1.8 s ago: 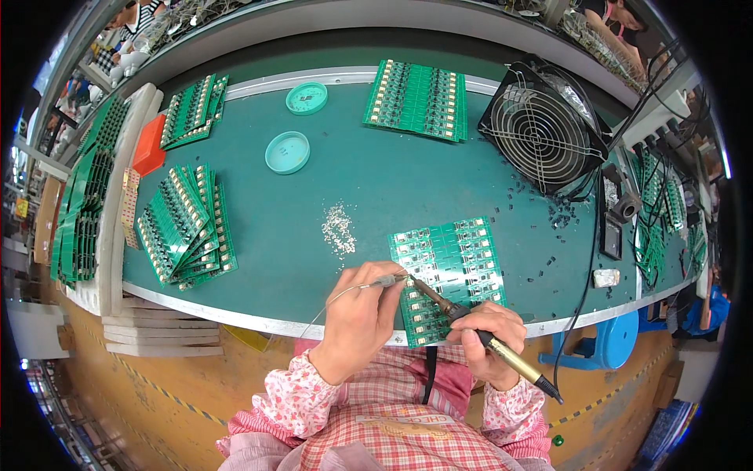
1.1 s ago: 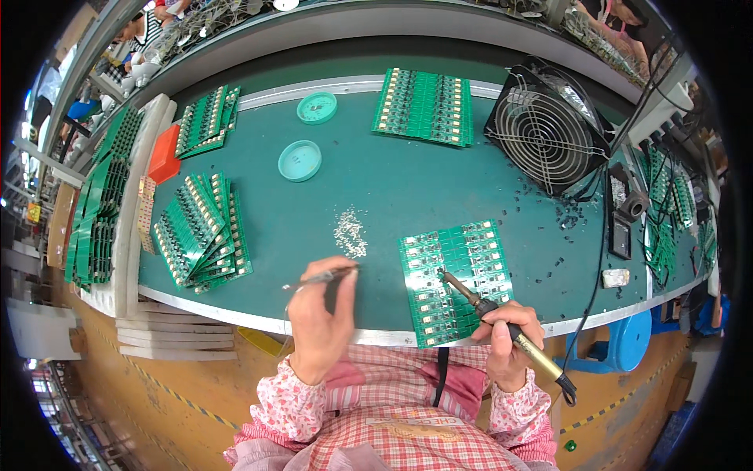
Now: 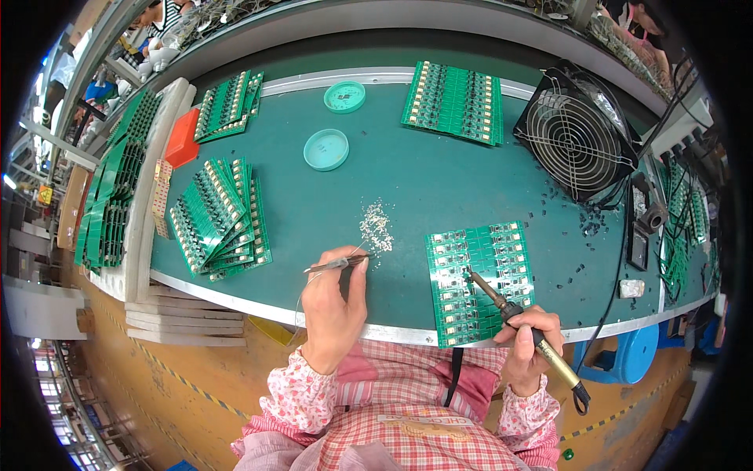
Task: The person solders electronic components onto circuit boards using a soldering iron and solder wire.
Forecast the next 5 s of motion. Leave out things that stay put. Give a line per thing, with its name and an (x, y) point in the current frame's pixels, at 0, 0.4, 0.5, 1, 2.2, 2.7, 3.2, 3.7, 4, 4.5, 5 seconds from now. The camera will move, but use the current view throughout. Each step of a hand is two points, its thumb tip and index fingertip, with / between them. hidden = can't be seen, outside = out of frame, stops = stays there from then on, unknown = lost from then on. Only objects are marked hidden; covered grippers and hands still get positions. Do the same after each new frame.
soldering iron: (526, 327) (526, 328) (526, 328) (527, 330) (528, 341) (527, 341) (517, 335) (513, 338) (515, 338) (508, 315) (498, 274)
metal tweezers: (339, 263) (339, 262) (339, 260) (402, 294) (413, 294) (414, 295) (416, 295) (418, 295) (420, 295) (398, 287) (330, 273)
solder wire: (305, 286) (306, 286) (307, 284) (361, 302) (366, 305) (367, 305) (368, 305) (369, 306) (370, 307) (357, 300) (300, 292)
green circuit board panel: (480, 281) (480, 281) (480, 281) (480, 281) (480, 281) (480, 281) (480, 281) (480, 281) (480, 281) (481, 283) (476, 250)
left hand: (358, 263)/(356, 257) (359, 262)/(357, 256) (359, 262)/(356, 256) (417, 298)/(422, 288) (425, 297)/(430, 287) unknown
right hand: (517, 326)/(515, 321) (517, 326)/(515, 321) (518, 326)/(515, 321) (512, 325)/(510, 319) (527, 358)/(522, 338) (524, 360)/(519, 342) (504, 332)/(501, 328) (500, 334)/(498, 329) (502, 336)/(499, 331) (482, 330)/(495, 305) (469, 299)/(489, 255)

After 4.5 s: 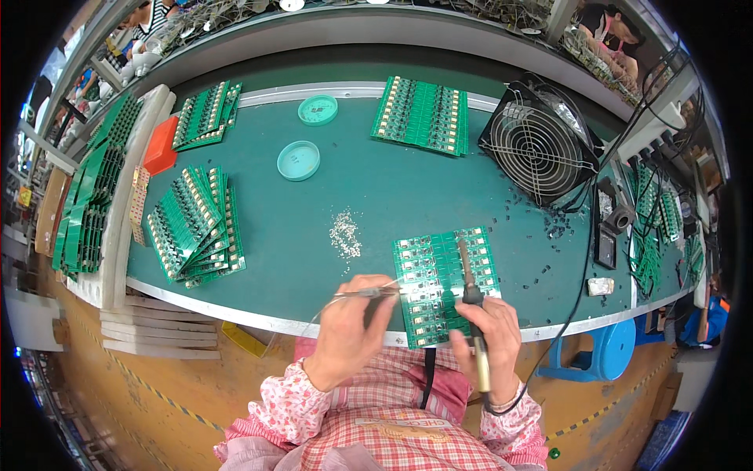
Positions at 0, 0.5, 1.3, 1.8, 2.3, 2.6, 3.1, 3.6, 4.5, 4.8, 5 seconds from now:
soldering iron: (475, 316) (464, 277) (476, 290) (467, 312) (467, 295) (499, 284) (503, 307) (500, 305) (489, 315) stops
metal tweezers: (367, 292) (301, 279) (312, 287) (315, 279) (341, 266) (358, 258) (364, 269) (374, 270) (380, 273) stops
solder wire: (328, 305) (273, 298) (277, 305) (291, 295) (305, 285) (314, 278) (324, 287) (334, 282) (338, 285) stops
green circuit board panel: (447, 286) (441, 254) stops
left hand: (387, 299)/(389, 289) (325, 281)/(323, 273) (332, 285)/(331, 278) (327, 279)/(327, 272) (331, 278)/(327, 264) (378, 264)/(378, 258) (385, 276)/(385, 270) (393, 276)/(393, 269) (395, 278)/(397, 268) stops
right hand: (451, 331)/(462, 306) (437, 302)/(454, 258) (450, 305)/(466, 275) (448, 298)/(461, 271) (444, 302)/(464, 271) (478, 285)/(491, 268) (485, 301)/(492, 289) (484, 302)/(489, 290) (474, 331)/(478, 312) (472, 326)/(475, 312) (473, 313)/(473, 304)

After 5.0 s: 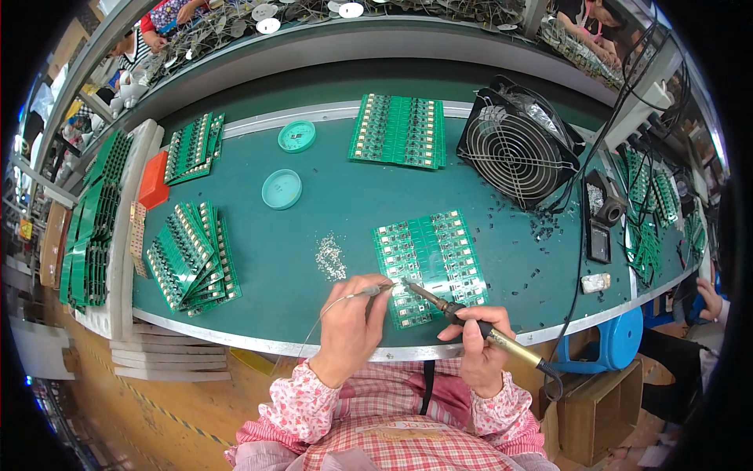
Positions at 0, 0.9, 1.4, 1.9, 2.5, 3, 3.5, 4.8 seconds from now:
soldering iron: (475, 324) (462, 327) (477, 325) (478, 325) (478, 324) (478, 324) (477, 326) (476, 340)
metal tweezers: (369, 291) (374, 290) (374, 289) (298, 296) (308, 299) (309, 300) (368, 300) (371, 302)
solder wire: (329, 306) (332, 306) (332, 305) (270, 318) (276, 317) (278, 316) (329, 313) (331, 316)
left hand: (385, 294)/(385, 285) (387, 294)/(386, 285) (385, 295)/(384, 286) (320, 298)/(317, 289) (325, 299)/(322, 292) (328, 300)/(327, 294) (384, 304)/(384, 297) (385, 303)/(386, 294)
right hand: (461, 324)/(460, 316) (442, 327)/(445, 318) (462, 323)/(459, 316) (469, 323)/(468, 314) (471, 323)/(468, 315) (472, 322)/(470, 315) (465, 325)/(464, 317) (464, 347)/(466, 332)

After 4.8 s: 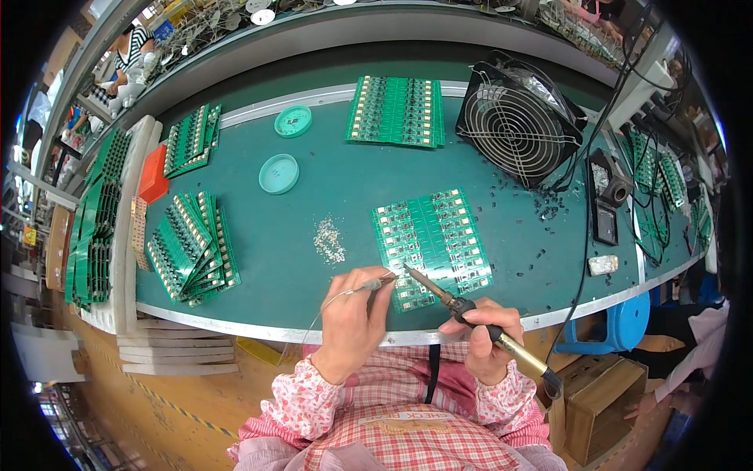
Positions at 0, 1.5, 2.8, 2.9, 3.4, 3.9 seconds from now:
metal tweezers: (372, 285) (375, 283) (305, 281) (306, 282) (306, 285) (338, 294)
solder wire: (331, 300) (330, 300) (275, 304) (275, 304) (274, 304) (301, 311)
left hand: (386, 286)/(387, 277) (387, 288)/(388, 278) (324, 281)/(320, 275) (325, 281)/(320, 275) (324, 282)/(322, 276) (355, 293)/(355, 286)
right hand: (467, 330)/(469, 315) (468, 313)/(464, 307) (479, 312)/(473, 306) (478, 312)/(473, 307) (477, 314)/(472, 306) (472, 314)/(469, 308)

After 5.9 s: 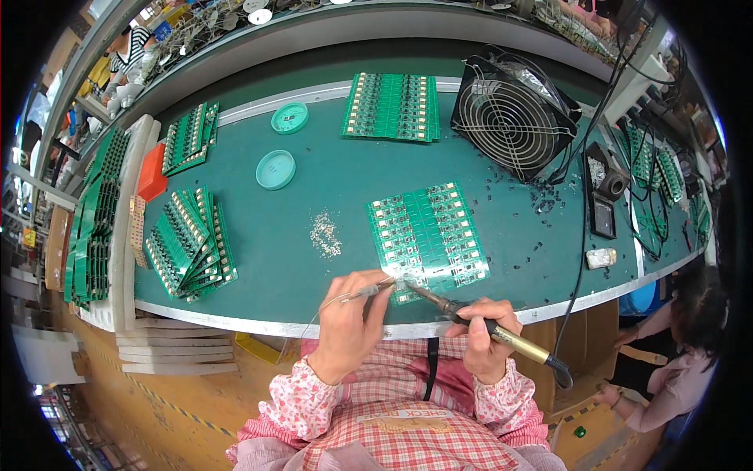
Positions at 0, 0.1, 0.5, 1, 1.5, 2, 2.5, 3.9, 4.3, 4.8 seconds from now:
metal tweezers: (368, 290) (369, 290) (372, 290) (373, 290) (375, 289) (316, 285) (300, 271) (361, 303) (365, 302) (374, 301)
solder wire: (326, 305) (326, 305) (329, 303) (330, 303) (331, 302) (285, 301) (271, 296) (322, 314) (325, 313) (332, 312)
right hand: (468, 317)/(466, 312) (463, 316)/(461, 311) (454, 315)/(454, 309) (451, 316)/(453, 311) (473, 313)/(469, 307) (482, 313)/(476, 306) (488, 313)/(482, 305) (485, 322)/(478, 315) (482, 323)/(474, 316) unknown

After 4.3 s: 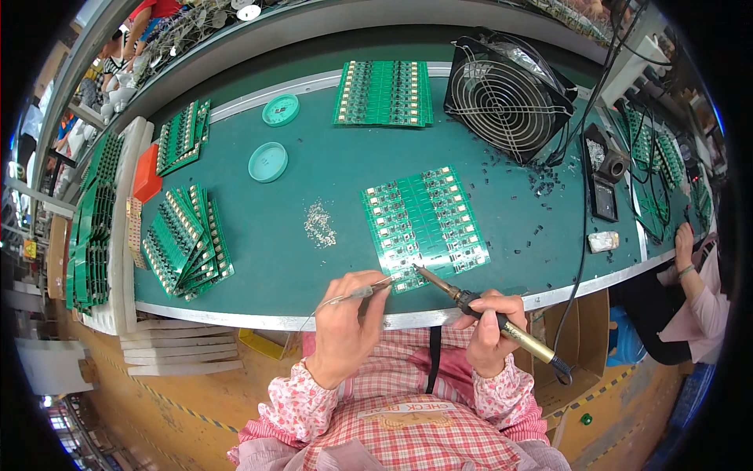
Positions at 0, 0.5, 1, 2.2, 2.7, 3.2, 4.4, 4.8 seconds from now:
soldering iron: (488, 313) (489, 321) (490, 329) (476, 321) (474, 324) (489, 318) (493, 312) (494, 313)
metal tweezers: (362, 292) (371, 291) (373, 290) (374, 290) (375, 291) (375, 290) (296, 277) (294, 278)
solder wire: (322, 305) (329, 303) (329, 303) (330, 304) (330, 305) (330, 304) (266, 302) (265, 302)
left hand: (380, 292)/(382, 280) (385, 290)/(388, 280) (386, 290)/(387, 279) (387, 290)/(388, 279) (388, 290)/(389, 279) (388, 290)/(387, 278) (311, 274)/(308, 267) (311, 275)/(308, 270)

